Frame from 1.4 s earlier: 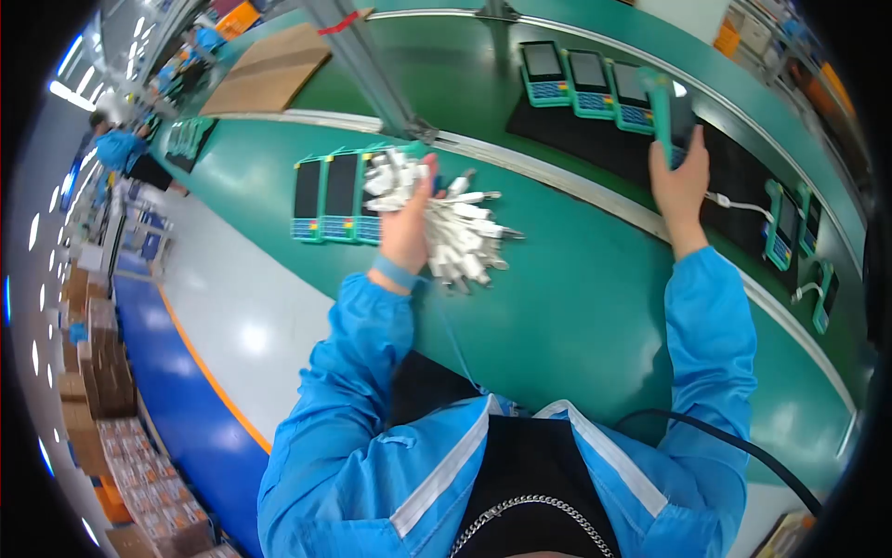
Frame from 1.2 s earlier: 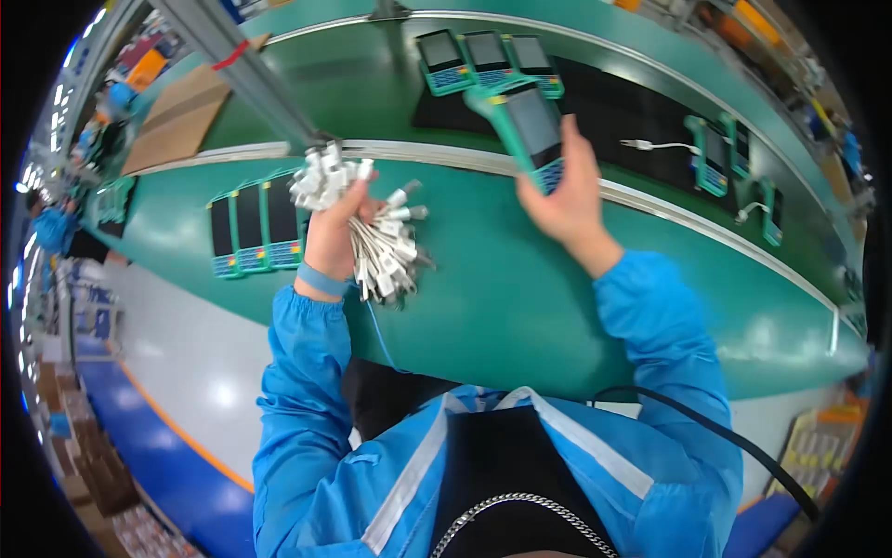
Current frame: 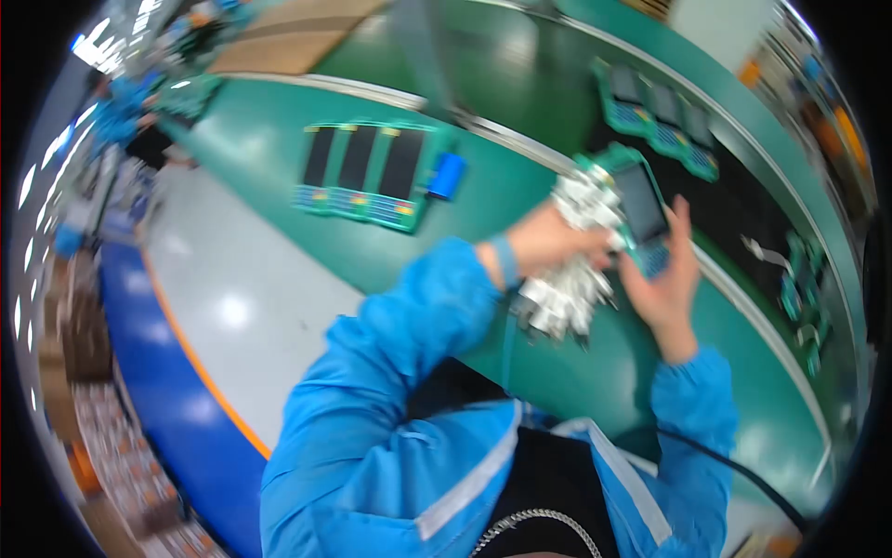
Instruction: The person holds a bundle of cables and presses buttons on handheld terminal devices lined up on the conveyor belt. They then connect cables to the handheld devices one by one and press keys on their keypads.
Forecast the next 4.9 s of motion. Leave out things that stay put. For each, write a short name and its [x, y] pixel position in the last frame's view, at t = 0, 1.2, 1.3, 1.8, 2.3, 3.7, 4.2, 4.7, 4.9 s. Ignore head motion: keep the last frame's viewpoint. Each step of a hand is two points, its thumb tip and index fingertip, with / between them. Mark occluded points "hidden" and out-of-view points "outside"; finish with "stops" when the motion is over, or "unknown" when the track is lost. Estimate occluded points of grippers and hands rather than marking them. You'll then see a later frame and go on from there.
bundle of white cables: [574, 251] [552, 224] [551, 222] [560, 225] [566, 224] [520, 187] [514, 193] [509, 190] [506, 182]
green handheld terminal: [634, 206] hidden hidden [786, 217] stops
green handheld terminal: [697, 144] [697, 144] [697, 144] [697, 144] [739, 156] [742, 198] [752, 210] stops
short white cable: hidden hidden hidden hidden hidden [679, 205] [713, 195] stops

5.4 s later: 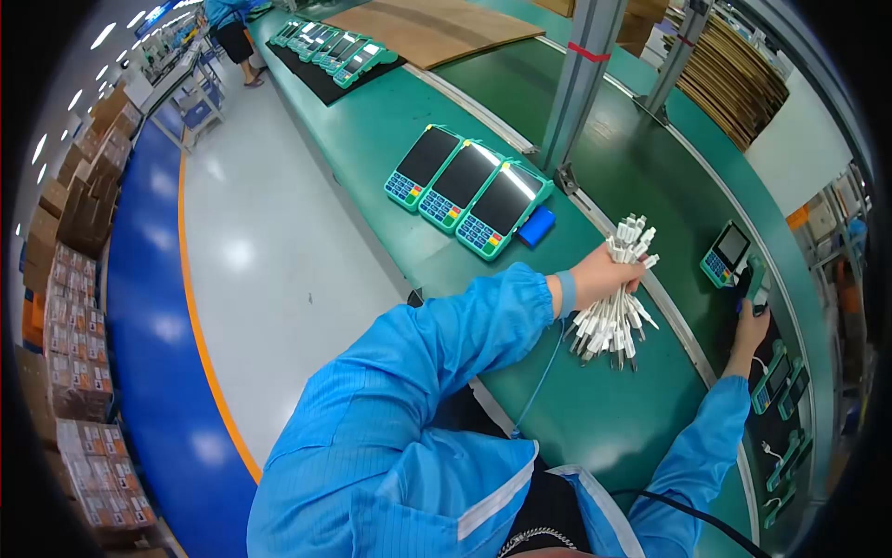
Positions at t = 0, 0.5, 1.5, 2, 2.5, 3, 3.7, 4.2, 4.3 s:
bundle of white cables: [616, 290] [618, 301] [606, 279] [598, 274] [604, 275] [603, 269] [591, 257] [575, 244] [573, 245]
green handheld terminal: [754, 286] [678, 273] [767, 327] stops
green handheld terminal: [726, 254] [726, 254] [726, 254] [726, 254] [743, 279] [694, 250] [653, 249] [725, 313] [725, 313]
short white cable: hidden hidden hidden hidden hidden hidden [621, 270] [690, 269] [690, 269]
left hand: [644, 269]/[641, 264] [651, 287]/[644, 288] [625, 251]/[628, 241] [618, 235]/[606, 251] [619, 248]/[609, 258] [626, 247]/[624, 248] [613, 236]/[614, 241] [594, 220]/[596, 214] [591, 220]/[594, 212]
right hand: [744, 299]/[766, 300] [655, 306]/[702, 284] [766, 338]/[787, 348] [752, 399]/[766, 406] [712, 294]/[743, 290] [680, 271]/[713, 259] [643, 282]/[681, 254] [748, 331]/[770, 341] [746, 341]/[768, 349]

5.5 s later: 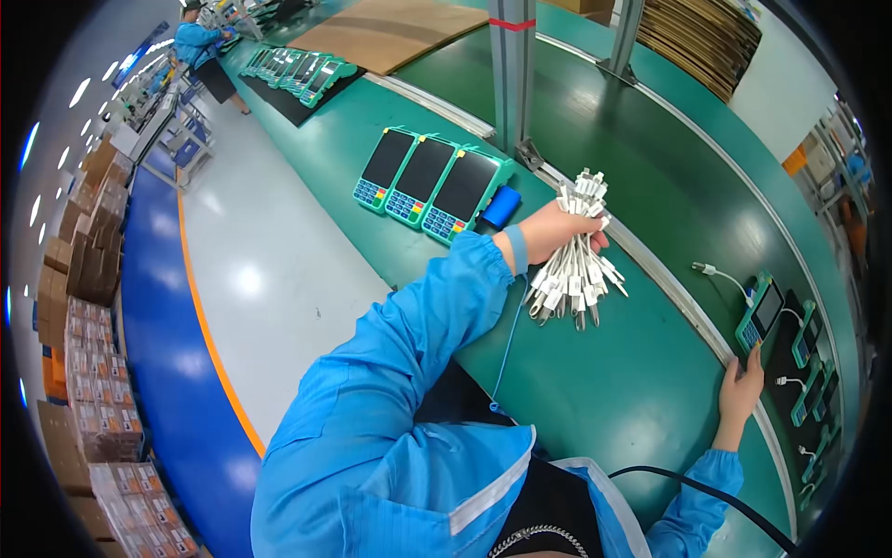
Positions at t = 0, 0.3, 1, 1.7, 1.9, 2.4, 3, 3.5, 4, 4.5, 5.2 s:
bundle of white cables: [576, 251] [576, 251] [551, 262] [284, 400] [201, 371] [121, 240] [222, 103] [265, 99] [266, 117] [279, 110] [273, 108]
left hand: [602, 223]/[602, 223] [603, 223]/[603, 222] [564, 221]/[566, 228] [305, 391]/[303, 390] [219, 377]/[221, 376] [122, 235]/[132, 231] [164, 163]/[179, 139] [173, 175]/[183, 165] [209, 124]/[216, 124] [266, 100]/[275, 99] [269, 97]/[277, 96]
right hand: [739, 359]/[756, 344] [744, 360]/[758, 348] [750, 373]/[769, 366] [742, 373]/[765, 360] [724, 366]/[748, 358] [125, 297]/[126, 235] [209, 123]/[208, 125] [259, 107]/[260, 110] [256, 124]/[266, 125] [282, 110]/[284, 112] [277, 105]/[280, 108]

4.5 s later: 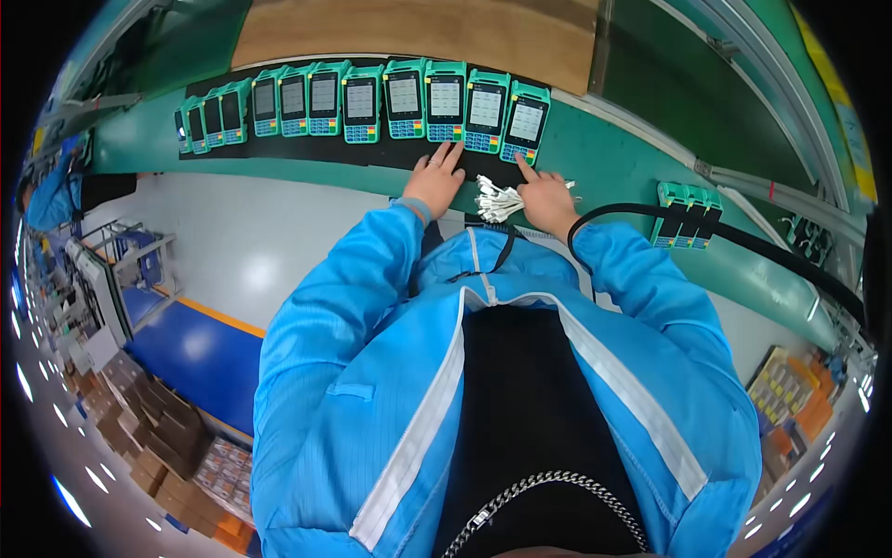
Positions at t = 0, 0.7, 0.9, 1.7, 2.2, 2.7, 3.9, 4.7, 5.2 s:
bundle of white cables: [507, 198] [492, 198] [483, 193] [564, 156] [553, 145] [599, 181] [669, 122] [357, 176] [345, 174]
black foam mat: [467, 156] [467, 156] [467, 156] [467, 156] [460, 163] [501, 182] [610, 81] stops
green handheld terminal: [525, 123] [525, 123] [525, 123] [525, 123] [523, 122] [575, 161] [685, 92] stops
green handheld terminal: [485, 112] [485, 112] [485, 112] [485, 112] [483, 110] [541, 145] [663, 73] stops
green handheld terminal: [445, 102] [445, 102] [445, 102] [445, 102] [443, 100] [503, 128] [637, 53] stops
green handheld terminal: [404, 99] [404, 99] [404, 99] [404, 99] [403, 97] [464, 118] [608, 34] stops
left hand: [447, 186]/[456, 175] [431, 175]/[442, 165] [430, 176]/[445, 164] [402, 162]/[414, 143] [398, 154]/[400, 131] [425, 147]/[416, 139] [418, 161]/[428, 150] [297, 171]/[304, 164] [298, 160]/[303, 154]
right hand: [533, 204]/[530, 202] [514, 198]/[513, 197] [503, 191]/[502, 192] [554, 144]/[546, 141] [542, 132]/[542, 134] [589, 170]/[587, 169] [655, 126]/[648, 119] [371, 172]/[376, 174] [359, 175]/[363, 175]

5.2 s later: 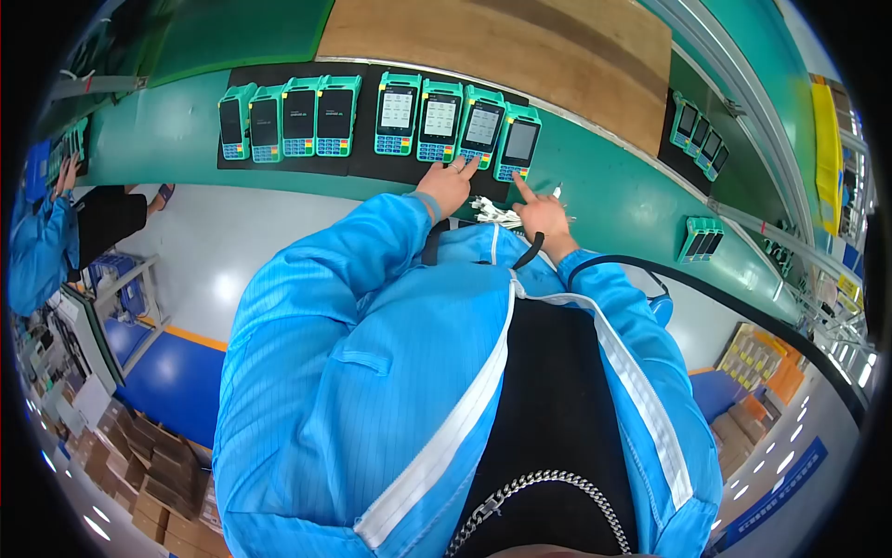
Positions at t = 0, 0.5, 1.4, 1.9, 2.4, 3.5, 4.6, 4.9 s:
bundle of white cables: [505, 213] [499, 207] [551, 187] [535, 167] [535, 174] [594, 114] [669, 172] [670, 160]
black foam mat: [432, 167] [432, 167] [432, 167] [432, 177] [453, 180] [525, 159] [541, 109] [541, 109]
green handheld terminal: [517, 144] [517, 144] [517, 144] [514, 140] [517, 145] [572, 108] hidden hidden
green handheld terminal: [481, 127] [481, 127] [481, 127] [479, 130] [477, 133] [539, 111] [587, 92] [587, 92]
green handheld terminal: [439, 121] [439, 121] [439, 121] [440, 122] [439, 124] [506, 116] [561, 81] [561, 81]
green handheld terminal: [396, 114] [396, 114] [396, 114] [400, 115] [399, 118] [472, 120] [531, 69] [531, 69]
left hand: [455, 193]/[457, 187] [417, 195]/[420, 189] [387, 194]/[401, 180] [364, 214]/[376, 200] [371, 200]/[383, 184] [464, 148]/[460, 135] [477, 129]/[473, 112] [490, 142]/[490, 125]
right hand: [526, 218]/[525, 217] [521, 214]/[515, 212] [539, 174]/[539, 167] [524, 156]/[522, 161] [521, 158]/[516, 148] [587, 119]/[585, 109] [670, 162]/[669, 156] [666, 155]/[669, 153]

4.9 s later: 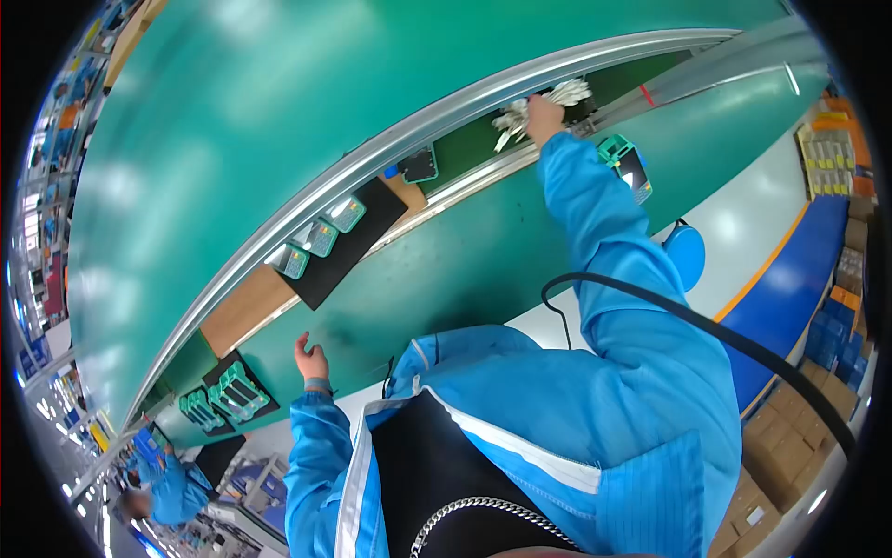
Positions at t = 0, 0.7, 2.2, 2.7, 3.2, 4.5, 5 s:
bundle of white cables: [537, 112] [453, 159] [389, 176] [383, 178] [372, 190] [442, 282] [329, 442]
black foam mat: [341, 251] [341, 251] [341, 251] [341, 251] [344, 253] [467, 142] [467, 142]
green handheld terminal: hidden hidden [349, 186] [349, 186] [338, 199] hidden [405, 469]
green handheld terminal: [343, 212] [343, 212] [343, 212] [343, 212] [320, 215] hidden [374, 456]
green handheld terminal: [315, 236] [315, 236] [315, 236] [315, 236] [295, 238] hidden [344, 445]
green handheld terminal: [287, 259] [287, 259] [287, 259] [287, 259] [271, 260] hidden [316, 436]
left hand: [315, 346]/[305, 332] [347, 344]/[345, 327] [314, 363]/[310, 353] [309, 338]/[307, 328] [284, 298]/[272, 291] [463, 337]/[445, 290] [344, 457]/[338, 444]
right hand: [526, 114]/[528, 106] [437, 140]/[434, 144] [358, 162]/[366, 161] [348, 166]/[358, 158] [335, 174]/[346, 170] [444, 307]/[439, 297] [367, 446]/[343, 443]

